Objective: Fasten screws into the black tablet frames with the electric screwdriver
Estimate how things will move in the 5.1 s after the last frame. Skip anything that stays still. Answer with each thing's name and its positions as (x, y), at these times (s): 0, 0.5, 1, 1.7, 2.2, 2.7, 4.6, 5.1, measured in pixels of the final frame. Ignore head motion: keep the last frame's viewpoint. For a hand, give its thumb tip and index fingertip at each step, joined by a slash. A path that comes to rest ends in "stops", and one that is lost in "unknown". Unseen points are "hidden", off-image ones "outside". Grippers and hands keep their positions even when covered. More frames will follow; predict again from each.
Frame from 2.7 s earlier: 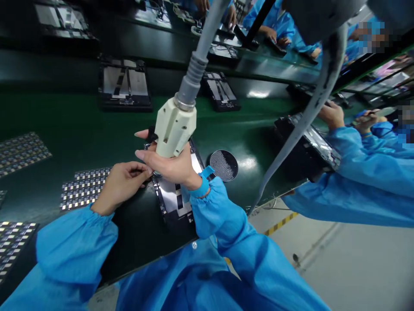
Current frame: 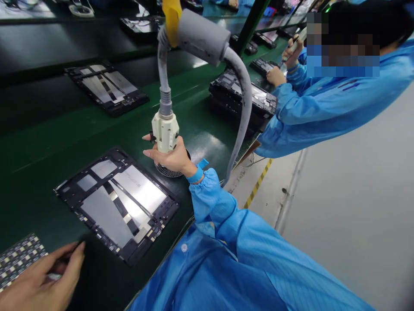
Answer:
white electric screwdriver: (166, 132) (168, 128) (51, 149) (34, 161) (36, 171) (32, 136) (185, 114) (175, 123)
black tablet frame: (118, 203) (118, 203) (118, 203) (118, 203) (112, 207) (91, 201) hidden hidden
black tablet frame: hidden hidden hidden hidden hidden hidden (93, 218) (120, 200)
right hand: (140, 152)/(144, 140) (137, 149)/(143, 138) outside/(19, 180) outside/(2, 196) outside/(11, 203) outside (149, 137)/(157, 130) (148, 140)/(155, 131)

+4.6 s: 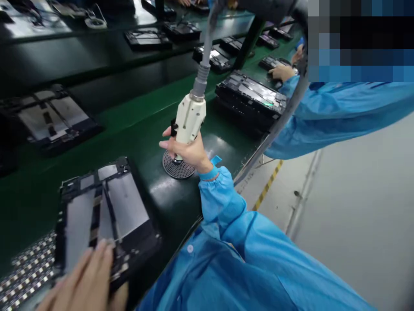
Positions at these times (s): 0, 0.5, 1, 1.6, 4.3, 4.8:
white electric screwdriver: (190, 119) (181, 128) (182, 126) (26, 177) (190, 124) (185, 130)
black tablet frame: (103, 220) (128, 204) (129, 208) (131, 211) (125, 209) (125, 209)
left hand: (128, 272)/(116, 243) (149, 241)/(148, 228) (90, 246)/(87, 244) (86, 217)/(89, 218) unknown
right hand: (155, 143)/(162, 135) (155, 146)/(161, 136) (151, 145)/(157, 133) outside (154, 148)/(159, 135) (158, 146)/(162, 136)

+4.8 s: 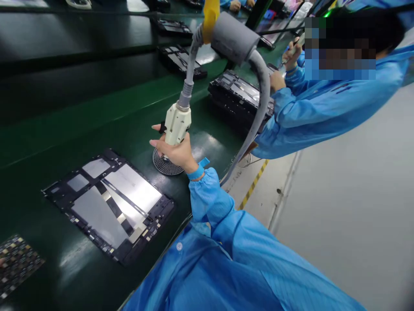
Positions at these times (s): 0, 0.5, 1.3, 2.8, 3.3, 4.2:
white electric screwdriver: (177, 124) (175, 122) (58, 143) (42, 155) (28, 160) (27, 177)
black tablet frame: (110, 206) (110, 206) (110, 206) (88, 221) (90, 213) (90, 214)
right hand: (147, 140)/(152, 130) (142, 139)/(148, 129) (8, 190)/(27, 170) outside/(8, 182) outside outside

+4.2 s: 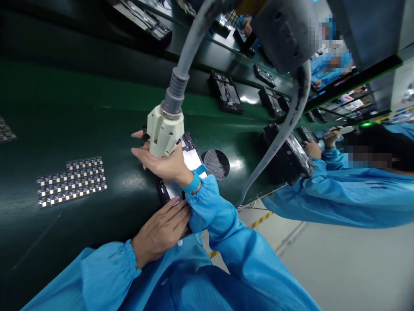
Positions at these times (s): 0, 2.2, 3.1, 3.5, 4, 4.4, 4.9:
white electric screwdriver: (165, 131) (260, 142) (242, 142) (269, 141) (182, 125) (178, 127) (163, 129)
black tablet frame: (179, 177) hidden hidden (15, 42) stops
left hand: (188, 226)/(195, 214) (163, 238)/(175, 211) (189, 227)/(203, 227) (144, 195)/(138, 192) (151, 169)/(142, 171) (151, 167)/(143, 169) (148, 170)/(142, 167)
right hand: (132, 146)/(132, 138) (239, 143)/(237, 139) (222, 146)/(224, 139) (232, 141)/(235, 132) (143, 140)/(149, 126) (132, 143)/(139, 126) (116, 152)/(126, 131)

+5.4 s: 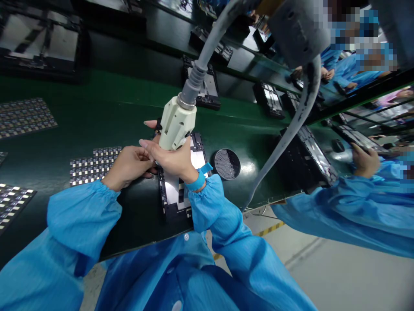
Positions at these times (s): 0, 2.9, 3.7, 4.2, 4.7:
white electric screwdriver: (177, 124) (251, 138) (256, 113) (184, 113) (180, 116)
black tablet frame: (182, 177) (189, 173) (189, 173) (185, 176) (184, 177)
right hand: (138, 140)/(146, 123) (238, 148)/(228, 146) (213, 122)/(214, 114) (143, 127)/(153, 123) (143, 131)/(151, 122)

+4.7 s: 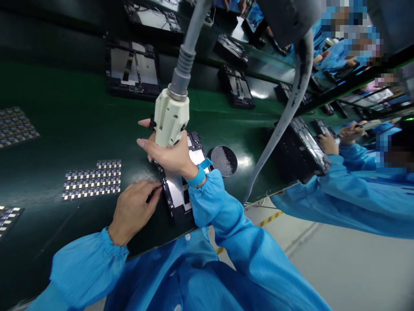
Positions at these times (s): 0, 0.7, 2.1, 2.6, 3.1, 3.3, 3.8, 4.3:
white electric screwdriver: (171, 117) (168, 124) (191, 156) (249, 135) (260, 141) (255, 139) (246, 139) (267, 142)
black tablet frame: (181, 179) (181, 81) stops
black tablet frame: (133, 69) (133, 69) hidden hidden hidden (163, 167) (170, 168) (180, 172)
right hand: (131, 137)/(140, 126) (131, 146)/(137, 132) (182, 169)/(191, 164) (232, 153)/(232, 143) (240, 144)/(238, 136) (236, 142)/(235, 135) (227, 143)/(229, 137) (236, 142)/(238, 133)

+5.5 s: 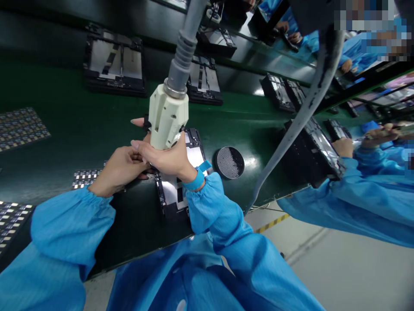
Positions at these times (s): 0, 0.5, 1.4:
white electric screwdriver: (168, 117) (168, 115) (205, 108)
right hand: (123, 142)/(133, 124) (131, 141)/(132, 130) (148, 128)/(157, 114)

